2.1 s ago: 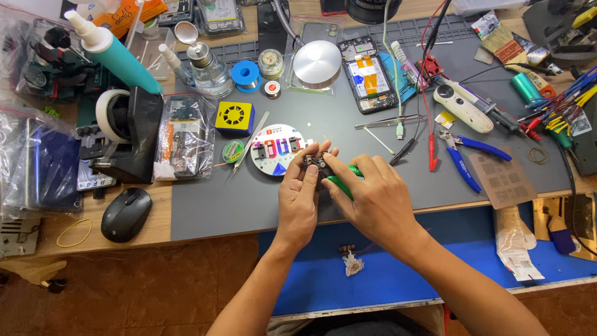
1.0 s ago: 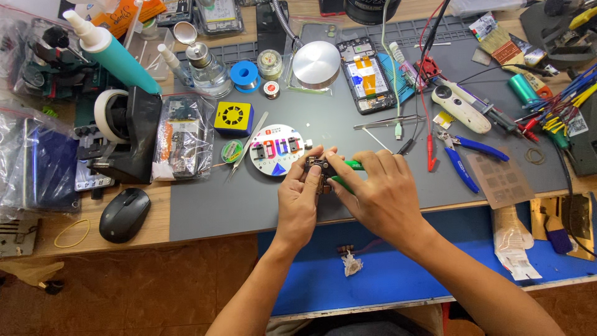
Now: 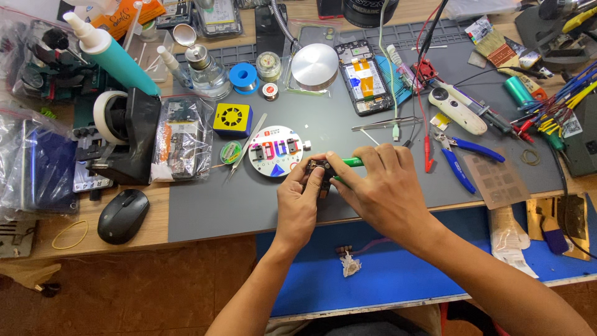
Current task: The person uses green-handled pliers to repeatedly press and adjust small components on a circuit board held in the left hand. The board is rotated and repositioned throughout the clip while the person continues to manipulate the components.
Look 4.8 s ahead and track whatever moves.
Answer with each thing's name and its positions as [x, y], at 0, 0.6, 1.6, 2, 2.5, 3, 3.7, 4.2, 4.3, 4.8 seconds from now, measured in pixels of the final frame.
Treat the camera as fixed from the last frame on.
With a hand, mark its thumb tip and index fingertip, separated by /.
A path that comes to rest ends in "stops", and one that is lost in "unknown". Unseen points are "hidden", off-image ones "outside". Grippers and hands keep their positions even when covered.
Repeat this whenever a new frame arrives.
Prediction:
green-handled pliers: [347, 167] [349, 166] [360, 176] [357, 177] [352, 174] stops
left hand: [321, 169]/[326, 154] [319, 171]/[322, 154] [322, 173]/[319, 146] [317, 174]/[323, 147] [320, 170]/[320, 146] [318, 170]/[316, 144] [319, 170]/[318, 146] stops
right hand: [338, 177]/[328, 154] [341, 176]/[331, 153] [347, 181]/[345, 157] [344, 183]/[342, 160] [340, 178]/[340, 154] stops

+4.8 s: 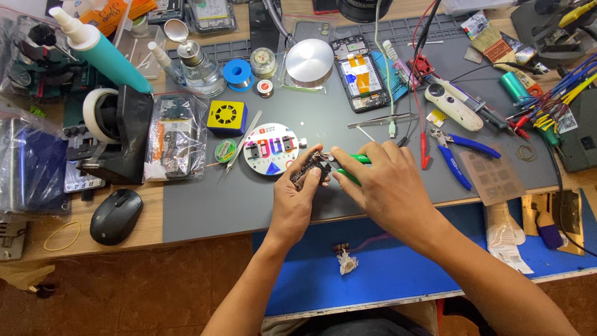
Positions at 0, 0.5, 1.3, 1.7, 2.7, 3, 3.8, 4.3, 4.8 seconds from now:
green-handled pliers: [346, 169] [347, 167] [355, 161] [355, 164] [365, 168] [365, 179] [370, 170] [361, 167] [357, 170]
right hand: [338, 174]/[335, 151] [339, 173]/[336, 153] [350, 170]/[346, 156] [345, 173]/[341, 155] [361, 177]/[354, 162] [358, 183]/[347, 171] [357, 175]/[355, 151] [349, 172]/[349, 150] [345, 174]/[346, 150]

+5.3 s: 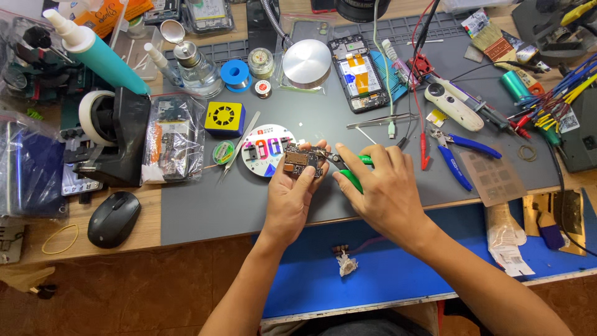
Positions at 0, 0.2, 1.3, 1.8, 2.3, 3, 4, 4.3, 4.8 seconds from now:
green-handled pliers: [349, 169] [345, 169] [336, 166] [345, 162] [347, 163] [346, 163] [355, 163] [359, 168] [361, 170]
right hand: [337, 174]/[342, 151] [332, 172]/[337, 150] [323, 170]/[327, 142] [333, 169]/[331, 144] [336, 169]/[334, 139] [333, 169]/[334, 140] [347, 171]/[339, 143] [348, 175]/[340, 146] [349, 176]/[342, 148]

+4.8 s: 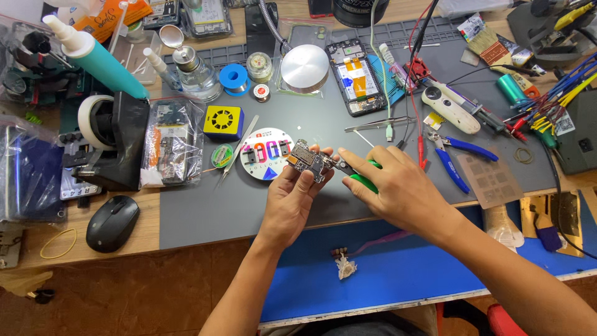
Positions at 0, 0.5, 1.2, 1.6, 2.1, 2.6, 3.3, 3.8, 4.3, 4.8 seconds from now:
left hand: [310, 171]/[316, 147] [307, 170]/[315, 146] [306, 169]/[316, 146] [305, 168]/[315, 145] [305, 169]/[315, 145] [305, 169]/[315, 146] [304, 169]/[314, 146] [305, 168]/[316, 146] [310, 170]/[318, 147] [296, 163]/[312, 145]
right hand: [347, 179]/[339, 152] [348, 180]/[339, 150] [347, 178]/[341, 147] [347, 178]/[341, 147] [345, 177]/[340, 147] [345, 177]/[339, 148] [344, 177]/[339, 147] [348, 177]/[339, 147] [352, 180]/[343, 154] [353, 184]/[350, 163]

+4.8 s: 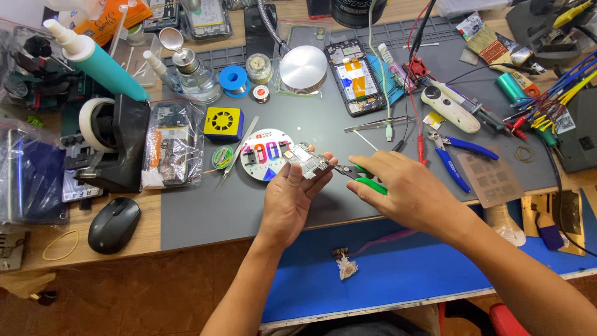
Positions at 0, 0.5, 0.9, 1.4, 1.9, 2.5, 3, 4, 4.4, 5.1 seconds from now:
left hand: [295, 164]/[312, 146] [302, 168]/[309, 143] [312, 173]/[302, 146] [311, 171]/[306, 142] [317, 179]/[308, 140] [314, 175]/[306, 149] [308, 170]/[316, 148] [293, 168]/[315, 154] [297, 169]/[315, 153] [312, 178]/[317, 149]
right hand: [352, 184]/[349, 164] [353, 183]/[355, 162] [352, 176]/[352, 155] [353, 175]/[355, 151] [353, 176]/[354, 153] [361, 186]/[362, 158] [354, 187]/[356, 160] [349, 193]/[349, 165] [346, 194]/[347, 166] [344, 188]/[345, 159]

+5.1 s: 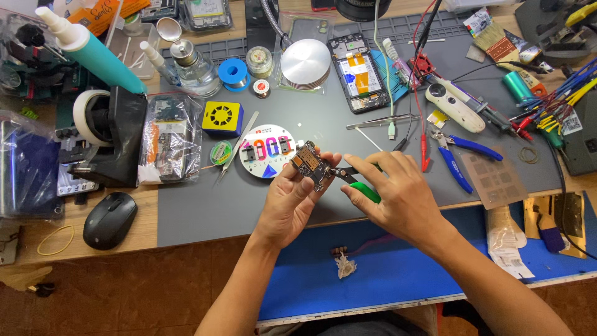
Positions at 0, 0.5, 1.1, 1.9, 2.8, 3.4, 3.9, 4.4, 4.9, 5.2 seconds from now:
left hand: [313, 177]/[318, 147] [309, 175]/[319, 150] [309, 173]/[317, 149] [307, 169]/[321, 147] [305, 169]/[321, 152] [307, 169]/[322, 153] [305, 167]/[323, 154] [310, 169]/[325, 154] stops
right hand: [345, 187]/[347, 158] [343, 186]/[340, 158] [343, 183]/[338, 154] [346, 187]/[342, 155] [346, 188]/[341, 160] [349, 188]/[341, 161] [346, 190]/[340, 159] [344, 191]/[336, 159] stops

